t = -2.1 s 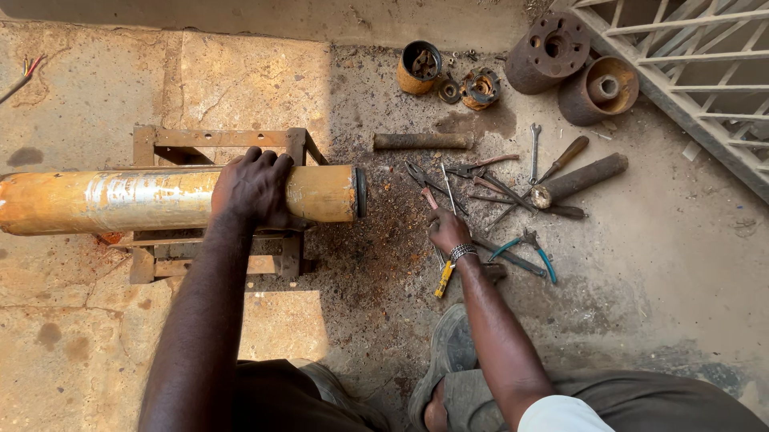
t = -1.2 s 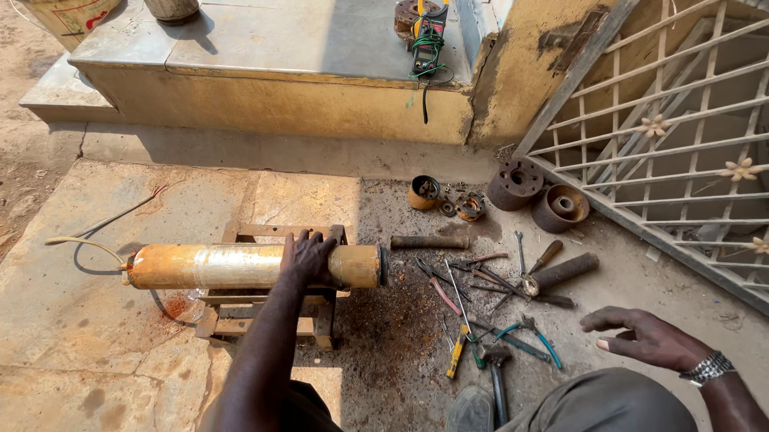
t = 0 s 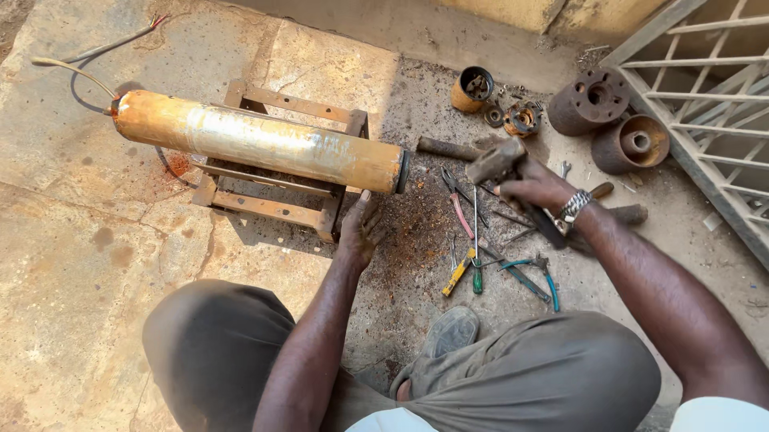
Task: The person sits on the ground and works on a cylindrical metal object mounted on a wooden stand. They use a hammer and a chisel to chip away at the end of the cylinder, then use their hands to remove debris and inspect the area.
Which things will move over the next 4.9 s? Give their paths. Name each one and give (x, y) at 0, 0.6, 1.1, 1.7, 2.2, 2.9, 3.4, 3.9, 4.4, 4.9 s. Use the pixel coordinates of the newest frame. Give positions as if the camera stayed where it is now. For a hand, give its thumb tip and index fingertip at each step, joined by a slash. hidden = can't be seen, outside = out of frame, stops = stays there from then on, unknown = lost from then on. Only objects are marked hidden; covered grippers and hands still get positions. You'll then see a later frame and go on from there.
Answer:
club hammer with metal handle: (519, 186) (456, 133) (454, 147) (464, 126) (458, 145) (478, 120) (474, 101) (474, 95) (459, 130) (460, 142)
left hand: (365, 196)/(363, 198) (357, 178)/(372, 164) (356, 159)/(370, 172) (359, 171)/(368, 165) (361, 157)/(371, 171) (360, 165)/(367, 170) (355, 170)/(367, 162) (350, 174)/(370, 165) (353, 158)/(369, 173) (356, 152)/(368, 165)
right hand: (503, 193)/(500, 163) (432, 114)/(437, 101) (440, 130)/(438, 103) (430, 129)/(421, 121) (429, 124)/(437, 112) (433, 116)/(444, 109) (431, 117)/(433, 107) (433, 113)/(437, 99) (425, 134)/(428, 120) (427, 142)/(432, 125)

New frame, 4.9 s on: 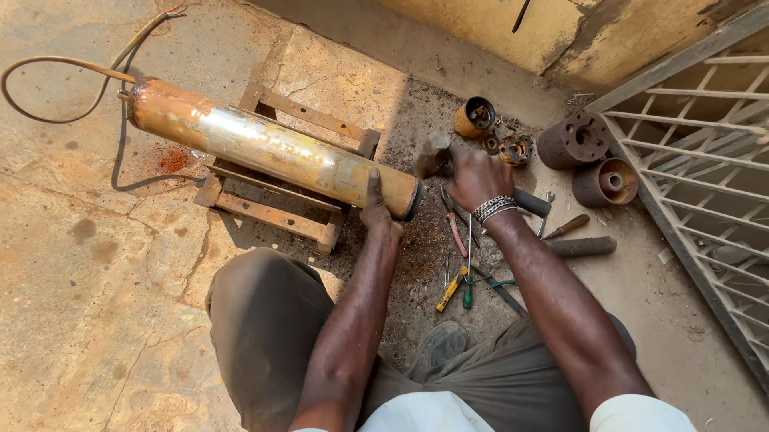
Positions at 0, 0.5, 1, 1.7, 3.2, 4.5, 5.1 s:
yellow cylindrical pump motor with cable: (274, 150) (266, 139) (264, 137) (271, 147) (270, 148) (342, 237) (342, 237)
club hammer with metal handle: (466, 173) (454, 175) (452, 192) (480, 165) (448, 195) (486, 266) (501, 324)
left hand: (376, 172)/(376, 183) (363, 188)/(377, 175) (369, 189)/(378, 179) (365, 190)/(371, 178) (360, 170)/(370, 183) (444, 277)/(423, 225) (436, 416)/(393, 346)
right hand: (450, 174)/(456, 159) (444, 180)/(448, 156) (448, 170)/(457, 156) (449, 161)/(459, 151) (428, 200)/(434, 186) (479, 279)/(487, 269) (492, 274)/(496, 241)

